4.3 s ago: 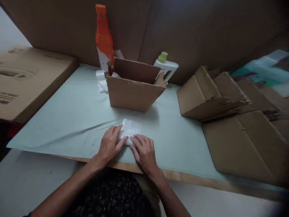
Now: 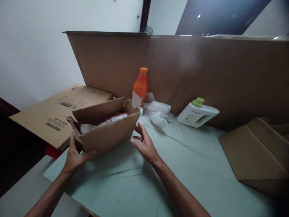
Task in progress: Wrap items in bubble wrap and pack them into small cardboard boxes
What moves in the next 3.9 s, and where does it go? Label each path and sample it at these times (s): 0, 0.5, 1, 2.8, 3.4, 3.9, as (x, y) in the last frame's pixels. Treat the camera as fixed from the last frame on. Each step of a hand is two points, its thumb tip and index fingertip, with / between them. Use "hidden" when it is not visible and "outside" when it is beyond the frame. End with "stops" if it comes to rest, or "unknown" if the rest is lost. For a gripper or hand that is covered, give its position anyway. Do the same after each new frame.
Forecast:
small cardboard box with white and red packet: (105, 128) (97, 136) (67, 110) (82, 85) stops
long bubble wrap strip: (141, 111) (141, 111) (141, 111) (141, 111) (134, 112) (176, 172)
left hand: (95, 148)/(82, 133) (87, 156)/(76, 151) (68, 129)/(53, 120) unknown
right hand: (132, 139)/(136, 123) (122, 139)/(123, 125) (98, 111)/(102, 98) (101, 135)/(97, 131) (145, 141)/(143, 136) (188, 161)/(183, 151)

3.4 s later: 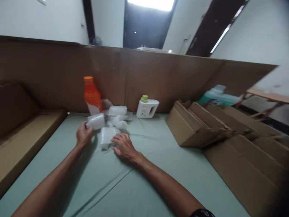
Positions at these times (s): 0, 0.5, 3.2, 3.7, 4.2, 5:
small cardboard box with white and red packet: (14, 107) (14, 107) hidden (11, 102) (25, 108) (25, 108)
small cardboard box with red packets: (187, 125) (187, 125) hidden hidden (184, 148) (169, 138)
long bubble wrap strip: (96, 122) (139, 165) (131, 172) stops
left hand: (97, 126)/(96, 121) (128, 184)/(141, 175) unknown
right hand: (115, 147)/(112, 143) (150, 150)/(146, 142) unknown

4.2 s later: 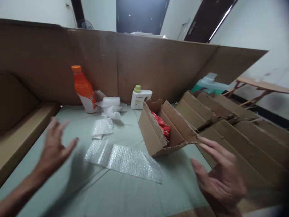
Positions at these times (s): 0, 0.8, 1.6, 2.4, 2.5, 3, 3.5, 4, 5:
small cardboard box with red packets: (165, 130) (155, 124) (152, 123) (132, 126) (132, 127) (130, 123) stops
long bubble wrap strip: (123, 160) (123, 160) (127, 174) (127, 173) (127, 173) (127, 173) (127, 173) (129, 178) outside
left hand: (75, 136)/(67, 121) (145, 151)/(141, 134) (135, 158)/(129, 138) (122, 148)/(115, 136) (116, 145)/(114, 137) (116, 156)/(112, 140) (80, 185)/(80, 168) (90, 183)/(88, 175) (123, 162)/(129, 150)
right hand: (188, 153)/(195, 143) (161, 146)/(158, 138) (159, 147)/(160, 136) (146, 136)/(147, 129) (145, 140)/(147, 134) (148, 148)/(147, 140) (164, 168)/(161, 158) (160, 166)/(160, 164) unknown

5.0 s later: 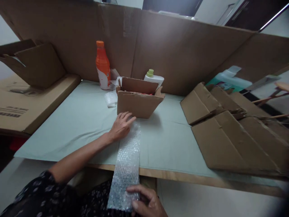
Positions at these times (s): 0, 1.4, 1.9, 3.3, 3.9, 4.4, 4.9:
long bubble wrap strip: (127, 166) (128, 141) (127, 142) (151, 143) (149, 82) (129, 93) (125, 97)
left hand: (127, 127)/(134, 120) (121, 150)/(123, 140) (120, 148)/(122, 140) (132, 103)/(135, 92) (129, 104)/(133, 103) (124, 104)/(130, 100) (125, 104)/(129, 100)

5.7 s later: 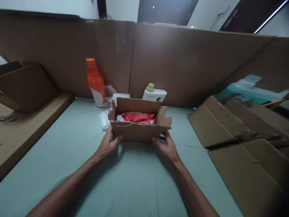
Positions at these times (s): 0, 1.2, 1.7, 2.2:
small cardboard box with red packets: (138, 122) (142, 142) (109, 135) (38, 92)
right hand: (151, 137)/(156, 128) (154, 157)/(158, 150) (121, 145)/(125, 133) (97, 130)/(101, 116)

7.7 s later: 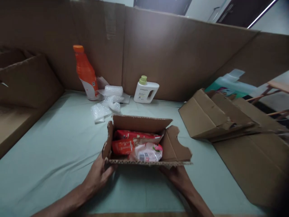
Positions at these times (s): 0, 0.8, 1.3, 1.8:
small cardboard box with red and pink packets: (142, 145) (140, 113) (137, 112) (135, 113)
folded bubble wrap sheet: (101, 112) (100, 111) (82, 121) (99, 152)
left hand: (116, 158)/(117, 150) (100, 110)/(100, 103) (75, 118)/(75, 119) (98, 187)/(101, 166)
right hand: (158, 162)/(158, 151) (148, 134)/(151, 129) (145, 131)/(148, 130) (133, 164)/(132, 150)

